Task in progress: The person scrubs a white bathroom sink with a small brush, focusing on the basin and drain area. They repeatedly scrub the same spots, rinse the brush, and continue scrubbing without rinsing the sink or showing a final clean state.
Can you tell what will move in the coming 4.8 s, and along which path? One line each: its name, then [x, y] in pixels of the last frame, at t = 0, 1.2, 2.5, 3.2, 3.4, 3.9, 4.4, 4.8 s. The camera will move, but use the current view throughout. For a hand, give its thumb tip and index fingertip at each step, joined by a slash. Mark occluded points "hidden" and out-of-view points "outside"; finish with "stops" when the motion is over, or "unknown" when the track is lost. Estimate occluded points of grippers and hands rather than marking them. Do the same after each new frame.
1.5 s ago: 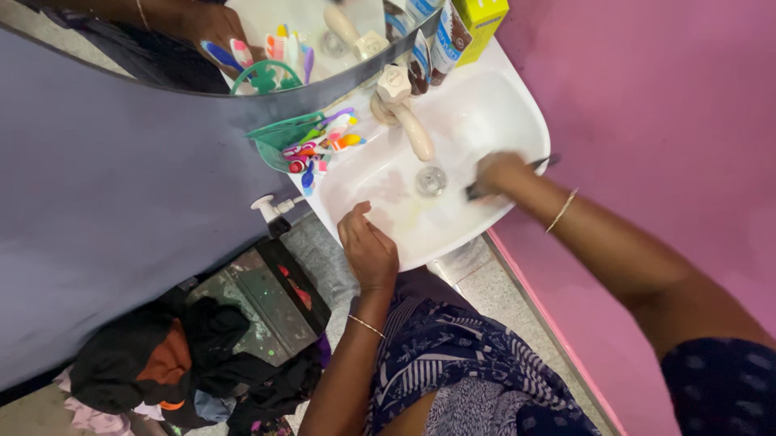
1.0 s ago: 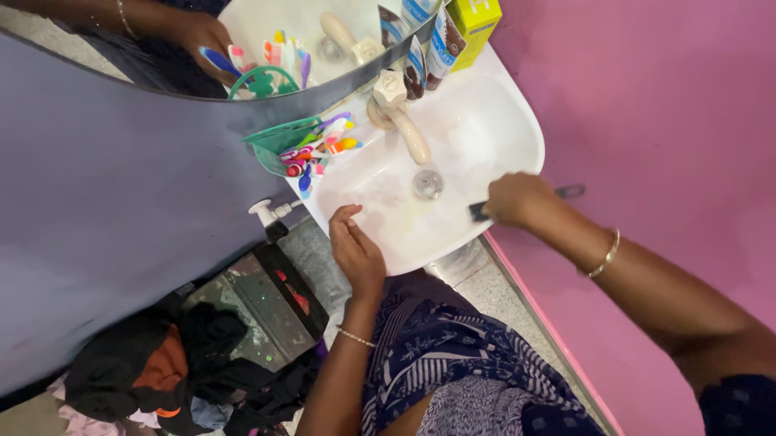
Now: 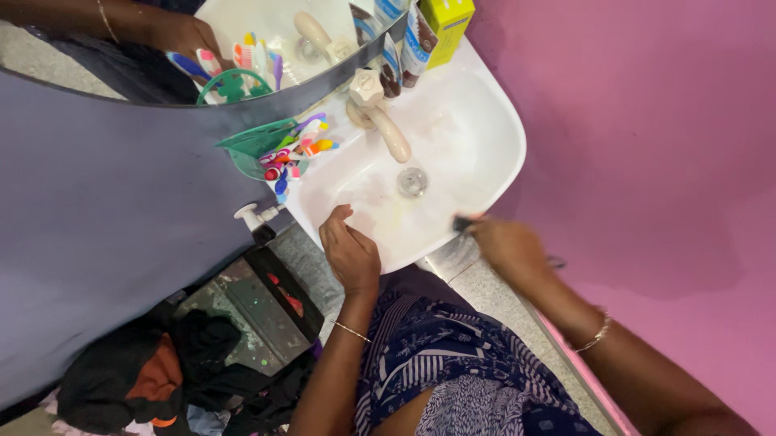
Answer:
small black scrub brush with orange bristles: [507, 242] [533, 137] [507, 149] [501, 148] [517, 151] [512, 147] [503, 146] [502, 158]
left hand: [348, 227]/[347, 208] [360, 225]/[361, 209] [362, 226]/[364, 212] [357, 226]/[359, 213] stops
right hand: [472, 226]/[473, 237] [503, 161]/[501, 149] [486, 176]/[480, 167] [481, 175]/[476, 170] [499, 177]/[491, 172] [484, 175]/[483, 169] [484, 161]/[476, 163] [476, 173]/[477, 172]

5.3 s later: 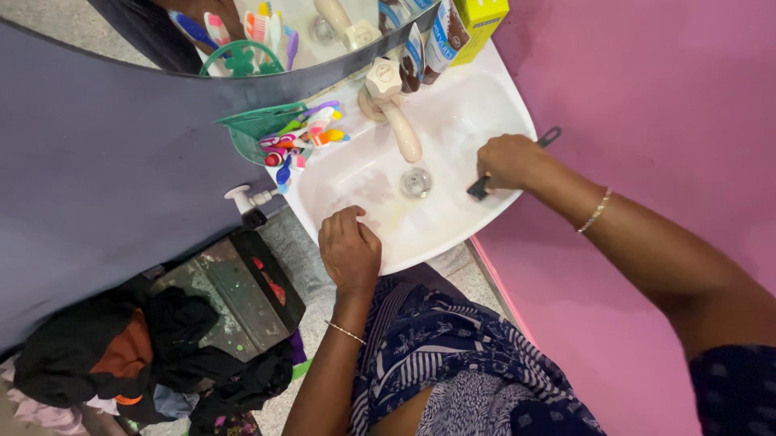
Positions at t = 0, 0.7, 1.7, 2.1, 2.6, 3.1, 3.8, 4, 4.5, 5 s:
small black scrub brush with orange bristles: [514, 162] [515, 165] [527, 161] [525, 163] [510, 159] [496, 150] [496, 187] [513, 169] [504, 175] [484, 181]
left hand: [356, 224]/[360, 212] [355, 225]/[359, 213] [356, 223]/[360, 211] [357, 223]/[361, 211] [356, 223]/[360, 211] [355, 222]/[359, 211] [352, 223]/[356, 212] [349, 223]/[351, 205] [344, 221]/[342, 204] [346, 222]/[350, 213]
right hand: [497, 185]/[490, 181] [491, 179]/[484, 174] [505, 188]/[498, 182] [499, 186]/[499, 181] [487, 174]/[486, 173] [474, 158]/[470, 156] [475, 204]/[468, 193] [473, 184]/[473, 170] [475, 167]/[482, 168] [454, 193]/[456, 186]

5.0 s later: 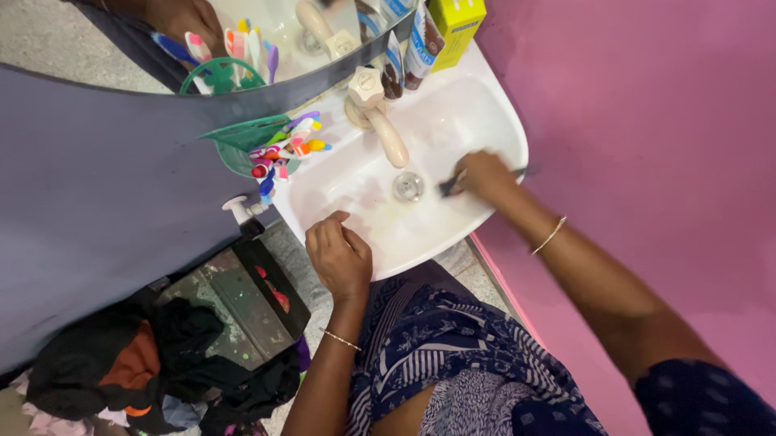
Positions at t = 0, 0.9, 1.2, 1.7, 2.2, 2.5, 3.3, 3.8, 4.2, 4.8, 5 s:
small black scrub brush with orange bristles: [481, 180] [473, 165] [432, 195] [449, 184] [451, 197] [444, 202] [468, 155] [485, 149] [383, 223] [406, 232] [395, 235]
left hand: [342, 228]/[346, 220] [346, 230]/[349, 217] [346, 231]/[349, 217] [346, 230]/[349, 218] [330, 229]/[321, 213] [332, 231]/[326, 212] [331, 233]/[326, 213] [331, 231]/[329, 214] [324, 230]/[317, 213] [315, 234]/[303, 220] [313, 233]/[302, 221]
right hand: [451, 193]/[453, 186] [441, 159]/[444, 148] [401, 187]/[400, 190] [426, 181]/[422, 179] [425, 198]/[421, 196] [419, 200]/[417, 199] [431, 154]/[430, 160] [456, 138]/[458, 143] [358, 226]/[354, 222] [380, 250]/[378, 244] [367, 241]/[360, 236]

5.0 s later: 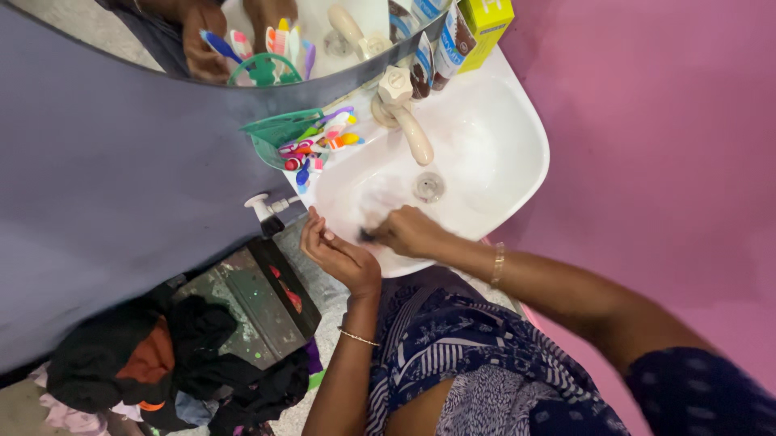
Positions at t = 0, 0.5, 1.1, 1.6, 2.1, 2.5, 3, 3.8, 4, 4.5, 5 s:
small black scrub brush with orange bristles: [407, 236] [410, 237] [385, 223] [363, 208] [391, 192] [458, 192] [462, 206] [457, 207] [520, 170] [546, 173] [517, 237]
left hand: [328, 231]/[318, 219] [325, 233]/[318, 219] [328, 234]/[320, 219] [330, 238]/[309, 223] [332, 234]/[317, 220] [340, 234]/[327, 221] [343, 231]/[332, 219] stops
right hand: [379, 242]/[372, 236] [384, 246]/[377, 241] [355, 223]/[351, 220] [339, 208]/[333, 188] [377, 192]/[363, 181] [428, 177]/[423, 173] [432, 205]/[431, 203] [427, 213]/[419, 200] [481, 183]/[491, 179] [507, 181]/[516, 178] [489, 218]/[486, 200]

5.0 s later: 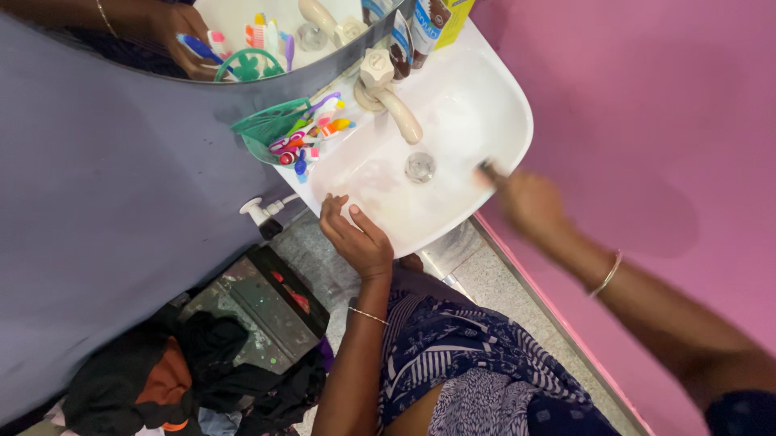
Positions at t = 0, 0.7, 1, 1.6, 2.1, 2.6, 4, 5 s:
small black scrub brush with orange bristles: [524, 197] [493, 241] [469, 260] [518, 235] [562, 164] [557, 128] [512, 94] [450, 141]
left hand: [354, 207]/[341, 197] [355, 205]/[343, 197] [354, 204]/[345, 197] [352, 203]/[344, 195] [353, 203]/[344, 195] [356, 203]/[346, 195] [359, 200]/[351, 195] [362, 201]/[358, 196]
right hand: [494, 182]/[488, 165] [479, 219]/[464, 200] [452, 241]/[443, 220] [496, 215]/[482, 196] [536, 152]/[524, 133] [519, 127]/[526, 124] [493, 97]/[479, 91] [434, 134]/[431, 134]

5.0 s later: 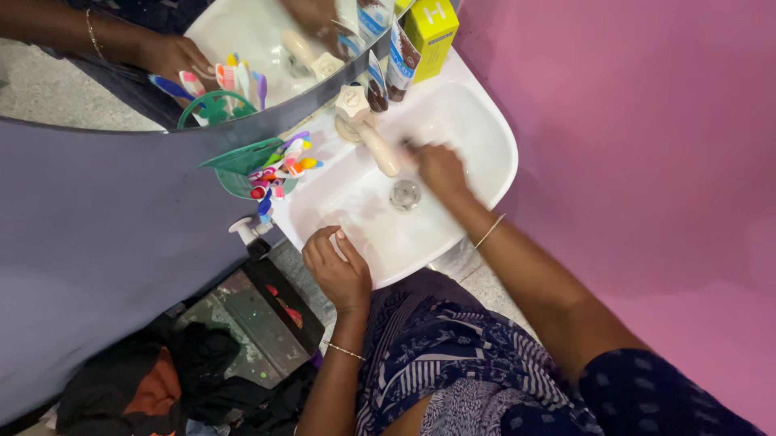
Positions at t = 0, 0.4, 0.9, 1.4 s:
small black scrub brush with orange bristles: [436, 167] [388, 210] [401, 165] [436, 142]
right hand: [419, 160]/[418, 160] [368, 198]/[363, 192] [405, 152]/[408, 152] [441, 118]/[429, 127]

